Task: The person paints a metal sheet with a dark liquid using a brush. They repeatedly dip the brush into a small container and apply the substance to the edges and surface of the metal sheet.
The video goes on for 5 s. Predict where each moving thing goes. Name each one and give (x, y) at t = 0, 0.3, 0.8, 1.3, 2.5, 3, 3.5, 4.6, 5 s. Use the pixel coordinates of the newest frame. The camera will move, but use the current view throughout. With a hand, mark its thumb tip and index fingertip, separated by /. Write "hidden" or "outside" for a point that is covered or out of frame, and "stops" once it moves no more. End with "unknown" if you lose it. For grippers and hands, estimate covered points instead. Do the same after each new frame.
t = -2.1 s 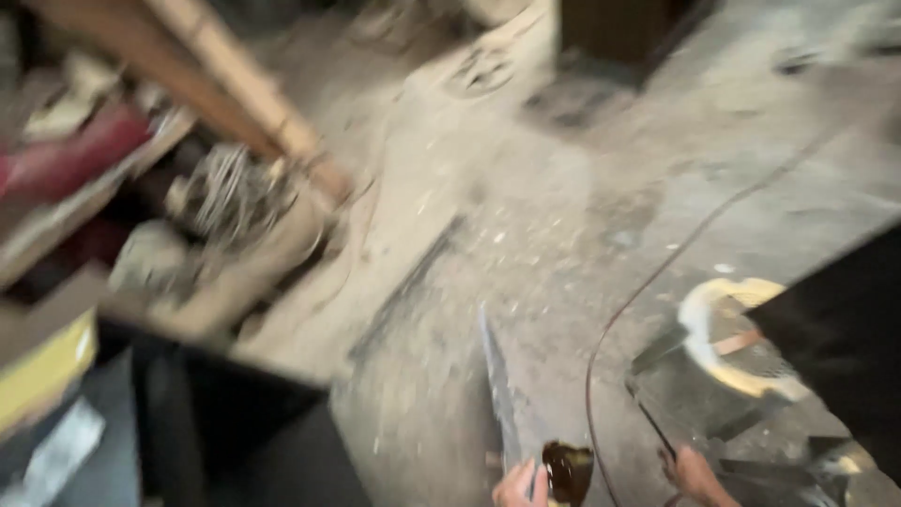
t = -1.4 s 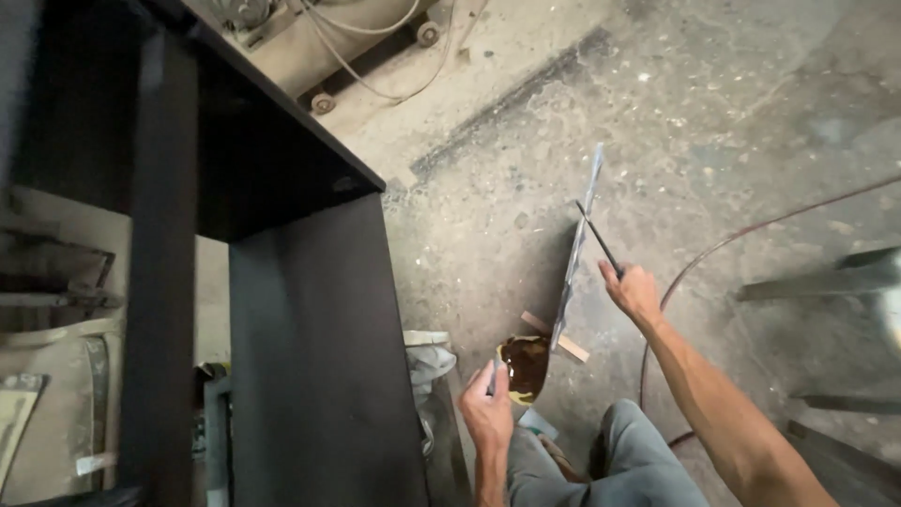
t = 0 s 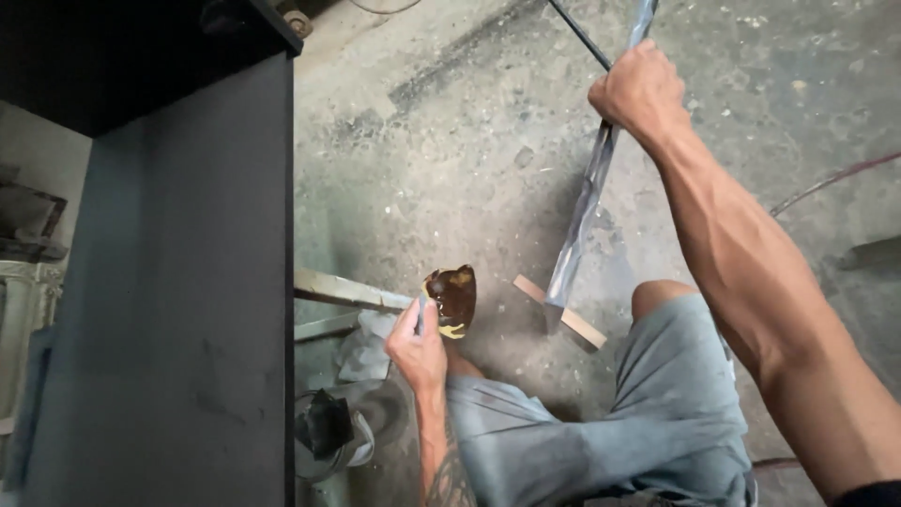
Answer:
small cut plastic container of dark liquid: (450, 300) (445, 308) (463, 313) (483, 291) (492, 184) (490, 190) (482, 210) (503, 217) (488, 210)
long black paintbrush: (591, 46) (637, 26) outside outside (640, 118) (577, 95) (565, 76) (615, 60) (719, 97)
dark gray ridged metal sheet: (593, 176) (616, 168) (640, 163) (634, 165) (650, 138) stops
left hand: (429, 304)/(419, 297) (425, 317)/(416, 310) (440, 318)/(431, 310) (457, 294)/(454, 296) (458, 179)/(452, 192) (457, 185)/(453, 171) (455, 199)/(456, 184) (476, 201)/(478, 186) (460, 195)/(464, 182)
right hand: (615, 81)/(637, 69) (650, 59)/(668, 57) (696, 26)/(709, 31) (683, 17)/(714, 16) (599, 122)/(594, 129) (513, 159)/(516, 163) (533, 108)/(539, 116) (566, 85)/(598, 128) (717, 81)/(695, 95)

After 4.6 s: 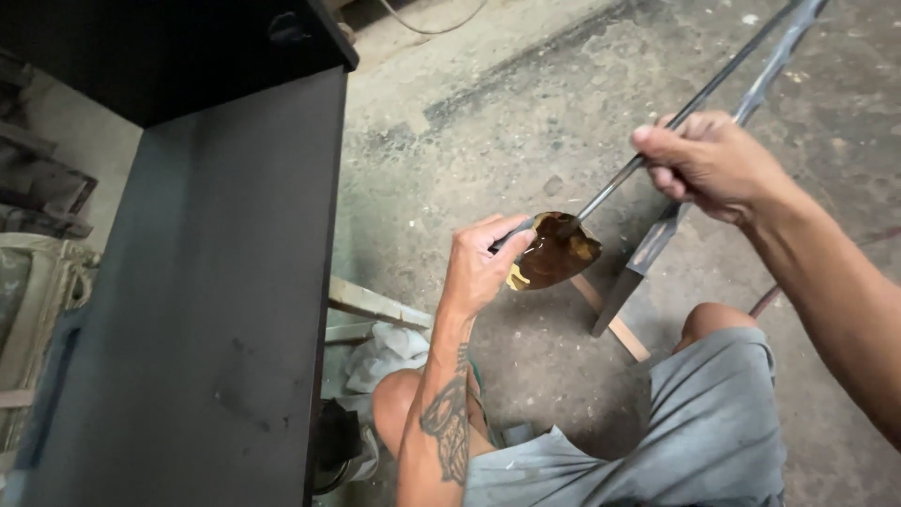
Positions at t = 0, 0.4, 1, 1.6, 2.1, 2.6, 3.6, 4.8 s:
small cut plastic container of dark liquid: (553, 251) (538, 243) (537, 246) (539, 247) (537, 251) (536, 249) (530, 250) (517, 241)
long black paintbrush: (690, 110) (800, 159) (844, 231) outside outside outside outside outside
left hand: (529, 233)/(530, 217) (513, 226)/(516, 212) (513, 230)/(517, 223) (515, 233)/(518, 223) (513, 234)/(517, 233) (513, 234)/(519, 229) (511, 231)/(511, 219) (503, 226)/(492, 213)
right hand: (634, 128)/(663, 174) (798, 143)/(774, 155) (779, 238)/(789, 223) (843, 237)/(839, 249) outside (808, 226)/(780, 166) outside outside/(820, 262)

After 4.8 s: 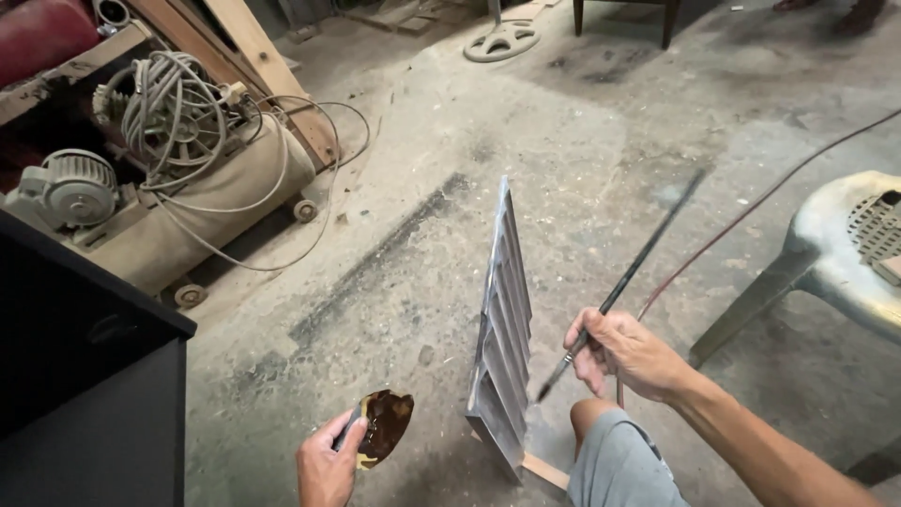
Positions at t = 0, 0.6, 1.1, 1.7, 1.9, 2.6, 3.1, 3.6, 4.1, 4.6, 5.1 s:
small cut plastic container of dark liquid: (381, 427) (377, 426) (382, 418) (363, 426) (364, 426) (367, 427) stops
long black paintbrush: (619, 287) (592, 286) (599, 277) (532, 302) (524, 309) (518, 317) (518, 321) (519, 318) (518, 319) (523, 314) (578, 346)
left hand: (362, 419)/(352, 411) (357, 421)/(345, 413) (356, 418)/(354, 406) (334, 427)/(346, 425) (336, 424)/(343, 424) (340, 426)/(330, 450) (339, 427)/(333, 449) (338, 431)/(328, 456) (339, 429)/(347, 428) stops
right hand: (585, 310)/(566, 351) (528, 334)/(533, 342) (519, 347)/(517, 351) (487, 354)/(499, 358) (479, 355)/(490, 363) (479, 369)/(490, 371) (479, 374)/(488, 380) (480, 372)/(489, 375) (479, 374)/(486, 378) (486, 358)/(494, 361) (535, 356)/(544, 348)

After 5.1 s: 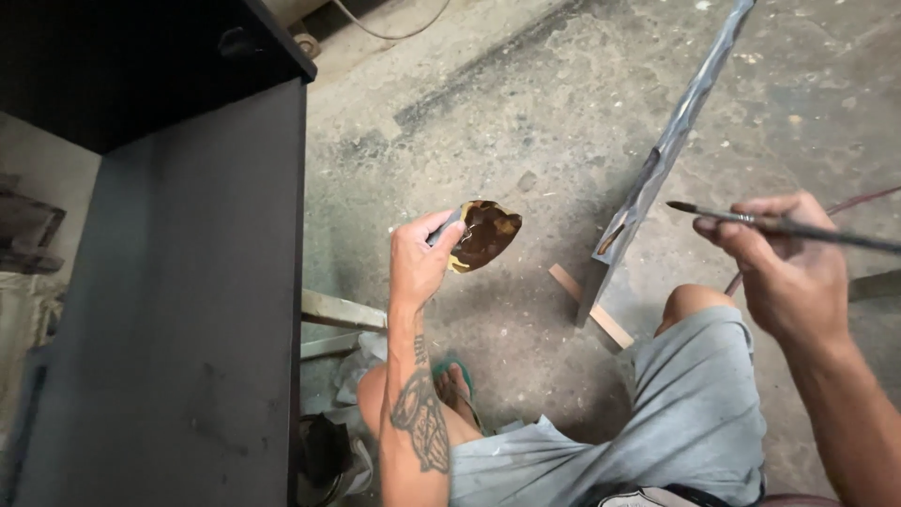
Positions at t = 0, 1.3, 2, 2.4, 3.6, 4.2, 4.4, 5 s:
small cut plastic container of dark liquid: (484, 235) (565, 196) (568, 192) (569, 194) (584, 194) stops
long black paintbrush: (802, 230) (703, 284) (693, 283) (689, 283) (668, 272) stops
left hand: (458, 224)/(463, 226) (547, 188)/(548, 180) (550, 185)/(554, 178) (551, 185)/(555, 181) (569, 181)/(570, 175) (570, 187)/(570, 182) stops
right hand: (725, 222)/(744, 217) (650, 231)/(658, 244) (645, 227)/(649, 244) (641, 232)/(643, 249) (643, 219)/(643, 233) stops

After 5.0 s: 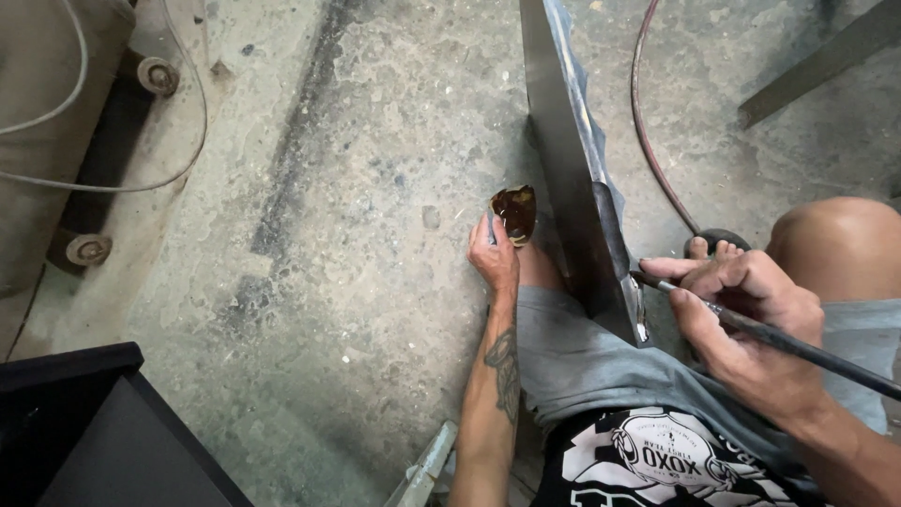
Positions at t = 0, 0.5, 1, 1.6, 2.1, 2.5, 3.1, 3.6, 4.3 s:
long black paintbrush: (777, 337) (778, 343) (778, 332) (780, 342) (783, 348) (789, 337) (788, 340) (825, 340) (823, 224)
right hand: (678, 285)/(704, 311) (682, 294)/(707, 322) (691, 287)/(709, 309) (689, 295)/(710, 322) (694, 301)/(719, 333) (706, 288)/(724, 310) (700, 289)/(719, 313) (745, 303)/(767, 318) (743, 212)/(760, 205)

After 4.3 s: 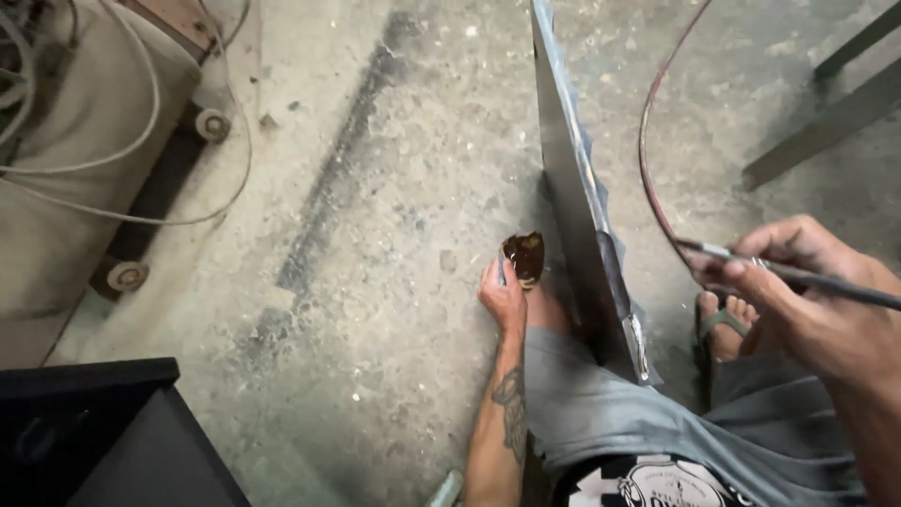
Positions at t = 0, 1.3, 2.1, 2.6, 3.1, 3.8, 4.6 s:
small cut plastic container of dark liquid: (524, 259) (486, 278) (477, 274) (469, 273) (473, 261) (364, 116) outside
long black paintbrush: (802, 277) (623, 158) (583, 113) (548, 29) (560, 7) (577, 17) (567, 57)
dark gray ridged metal sheet: (587, 211) (587, 211) (621, 193) (636, 133) (649, 59) (631, 25) (588, 74)
left hand: (505, 263)/(503, 261) (468, 282)/(463, 274) (459, 279)/(456, 275) (455, 281)/(455, 283) (463, 271)/(461, 275) (346, 136)/(350, 156) outside
right hand: (731, 264)/(746, 258) (590, 106)/(611, 101) (624, 138)/(642, 60) (605, 43)/(634, 35) (600, 19)/outside (600, 37)/outside (584, 64)/outside

